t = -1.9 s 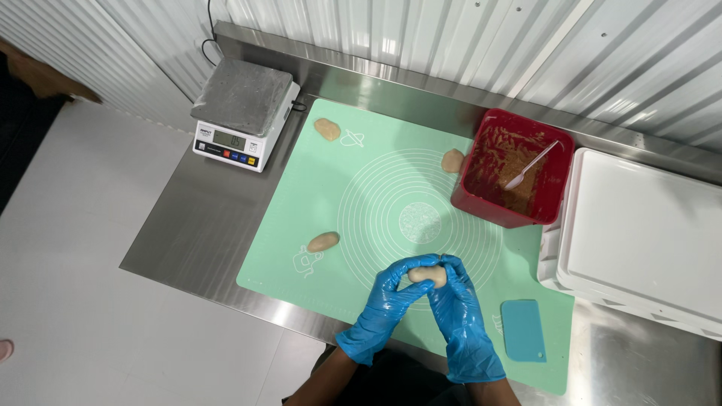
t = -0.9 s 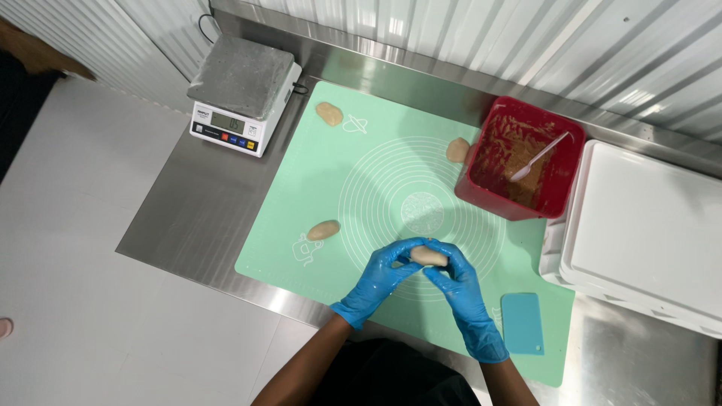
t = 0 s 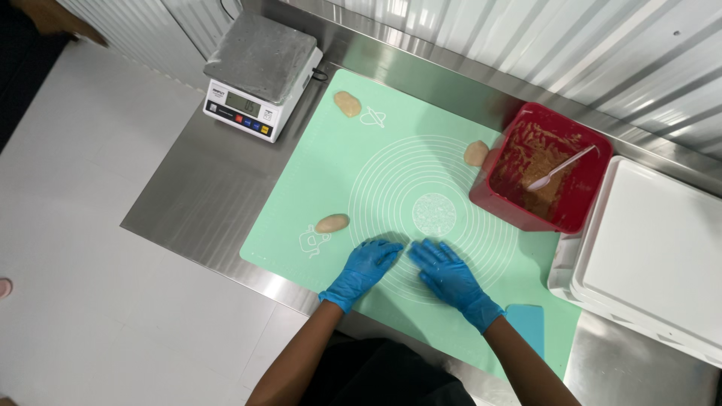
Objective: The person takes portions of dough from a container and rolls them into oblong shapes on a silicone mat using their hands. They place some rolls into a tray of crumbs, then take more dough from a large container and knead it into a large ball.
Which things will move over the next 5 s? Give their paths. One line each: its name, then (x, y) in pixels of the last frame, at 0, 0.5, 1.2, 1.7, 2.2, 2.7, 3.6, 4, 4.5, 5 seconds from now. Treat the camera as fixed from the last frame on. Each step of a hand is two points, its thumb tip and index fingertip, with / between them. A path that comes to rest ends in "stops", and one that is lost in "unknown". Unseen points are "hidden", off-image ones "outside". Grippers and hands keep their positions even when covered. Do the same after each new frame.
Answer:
dough piece: (444, 260) (449, 255) hidden hidden (458, 221) (360, 178) (340, 188) (330, 192) stops
dough piece: (347, 103) (347, 103) (347, 103) (347, 103) (347, 103) (347, 103) (355, 145) (409, 201) (424, 220) (452, 274)
white plastic spoon: (558, 170) (558, 170) (558, 170) (558, 170) (558, 170) (558, 170) (558, 170) (558, 170) (558, 170) (552, 188)
left hand: (394, 257)/(399, 246) (424, 283)/(436, 271) (455, 285)/(479, 259) (454, 280)/(482, 264) (454, 250)/(472, 221) (366, 186)/(364, 177) (336, 175)/(335, 159) (401, 206)/(405, 191) (402, 219)/(430, 202) (449, 286)/(446, 284)
right hand: (417, 282)/(405, 258) (495, 248)/(480, 227) (528, 340)/(517, 324) (526, 335)/(517, 320) (515, 327)/(508, 312) (441, 196)/(434, 187) (369, 154)/(366, 144) (424, 210)/(425, 199) (450, 221)/(448, 201) (544, 195)/(548, 188)

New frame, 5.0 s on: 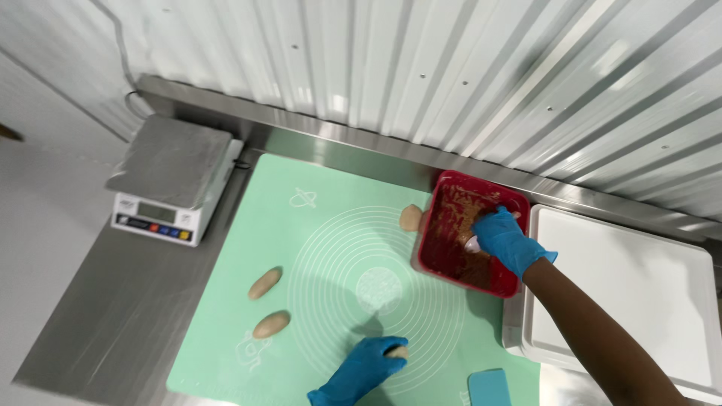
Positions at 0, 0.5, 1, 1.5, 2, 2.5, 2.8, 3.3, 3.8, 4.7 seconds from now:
dough piece: (397, 353) (452, 323) (468, 306) (460, 311) (447, 313) (430, 295) (423, 282) (415, 288) (408, 288) (407, 313)
white plastic spoon: (485, 235) (488, 229) (480, 246) (486, 261) (469, 309) (498, 272) (451, 221) stops
left hand: (400, 361)/(397, 357) (443, 323)/(461, 334) (462, 293)/(471, 305) (447, 292)/(464, 304) (453, 313)/(463, 307) (431, 300)/(440, 277) (421, 279)/(430, 266) (417, 287)/(419, 275) (392, 286)/(397, 278) (389, 281)/(410, 273)
right hand: (479, 242)/(482, 234) (479, 252)/(477, 249) (464, 275)/(464, 266) (491, 262)/(479, 263) (483, 318)/(478, 286) (510, 285)/(497, 254) (460, 273)/(446, 267) (433, 287)/(426, 283) (421, 298)/(424, 276) (429, 334)/(422, 313)

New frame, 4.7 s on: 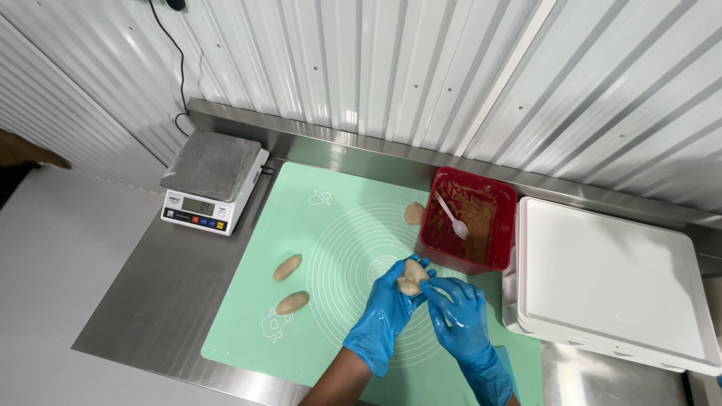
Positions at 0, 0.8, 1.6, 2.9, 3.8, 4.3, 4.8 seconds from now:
dough piece: (412, 277) (421, 316) (412, 301) (398, 314) (386, 329) (383, 331) (387, 348)
left hand: (398, 260)/(418, 256) (432, 328)/(436, 281) (396, 281)/(415, 274) (392, 321)/(393, 308) (376, 329)/(370, 322) (380, 339)/(382, 320) (378, 353)/(377, 346)
right hand: (434, 304)/(427, 283) (437, 316)/(434, 313) (428, 308)/(433, 293) (411, 326)/(410, 313) (400, 334)/(401, 322) (395, 339)/(393, 321) (394, 356)/(397, 345)

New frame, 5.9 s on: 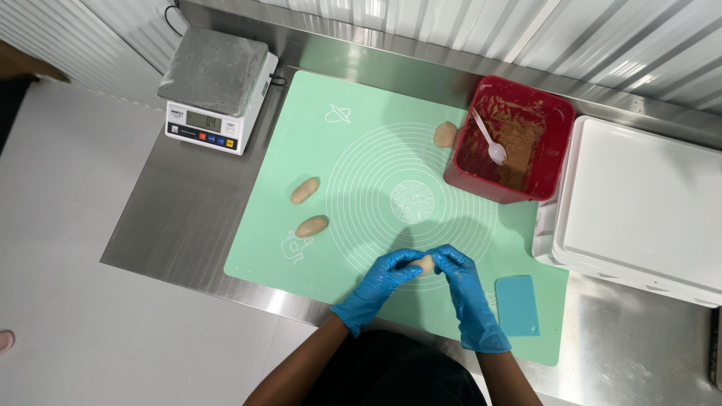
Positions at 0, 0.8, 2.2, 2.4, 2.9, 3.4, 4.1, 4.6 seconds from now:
dough piece: (422, 265) (431, 272) (412, 250) (379, 238) (306, 164) (288, 173) stops
dough piece: (446, 134) (446, 134) (446, 134) (446, 134) (446, 134) (420, 151) (381, 176) (429, 258)
left hand: (419, 270)/(425, 257) (427, 274)/(433, 249) (410, 249)/(412, 234) (370, 239)/(368, 219) (290, 167)/(293, 160) (262, 178)/(264, 168) (330, 186)/(352, 168) (418, 249)/(436, 248)
right hand: (434, 259)/(429, 256) (441, 254)/(433, 247) (424, 256)/(408, 245) (401, 242)/(395, 229) (321, 163)/(315, 156) (451, 135)/(456, 129) (399, 174)/(389, 164) (502, 154)/(489, 150)

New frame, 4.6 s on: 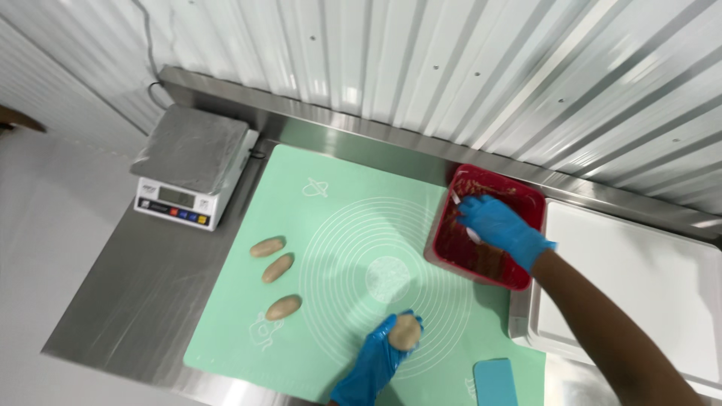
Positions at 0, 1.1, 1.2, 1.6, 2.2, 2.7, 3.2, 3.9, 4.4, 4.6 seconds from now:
dough piece: (404, 332) (470, 295) (470, 297) (454, 279) (451, 286) (423, 272) (414, 279) (426, 307) (438, 332) (419, 334)
white plastic spoon: (465, 218) (481, 226) (479, 232) (499, 264) (500, 249) (497, 213) stops
left hand: (393, 319)/(411, 317) (465, 280)/(477, 288) (464, 280)/(476, 292) (452, 280)/(459, 275) (446, 280)/(455, 274) (424, 275)/(423, 256) (407, 270)/(412, 265) (414, 287)/(420, 274) (421, 332)/(421, 295) (406, 327)/(405, 309)
right hand: (471, 225)/(459, 220) (482, 242)/(488, 235) (473, 255)/(487, 250) (516, 277)/(504, 251) (518, 264)/(505, 242) (436, 272)/(431, 267) (423, 296)/(422, 269) (438, 321)/(434, 306) (446, 322)/(436, 308) (417, 333)/(418, 317)

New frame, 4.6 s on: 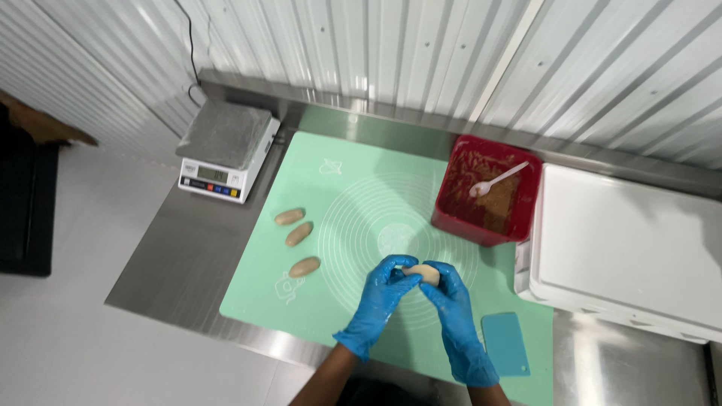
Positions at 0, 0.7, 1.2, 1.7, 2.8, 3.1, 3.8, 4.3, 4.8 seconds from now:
dough piece: (422, 274) (406, 294) (408, 295) (409, 302) (414, 287) (417, 272) (423, 298) (408, 293) (410, 289)
left hand: (414, 277)/(414, 263) (396, 297)/(390, 295) (398, 298)/(406, 284) (401, 309)/(401, 297) (406, 301)/(412, 273) (412, 276)/(416, 263) (419, 298)/(426, 282) (392, 278)/(410, 272) (398, 282)/(413, 280)
right hand: (425, 284)/(425, 270) (416, 298)/(415, 289) (421, 298)/(416, 286) (416, 312)/(418, 295) (425, 299)/(425, 276) (423, 280)/(422, 266) (431, 284)/(429, 295) (432, 287)/(430, 283) (414, 307)/(421, 293)

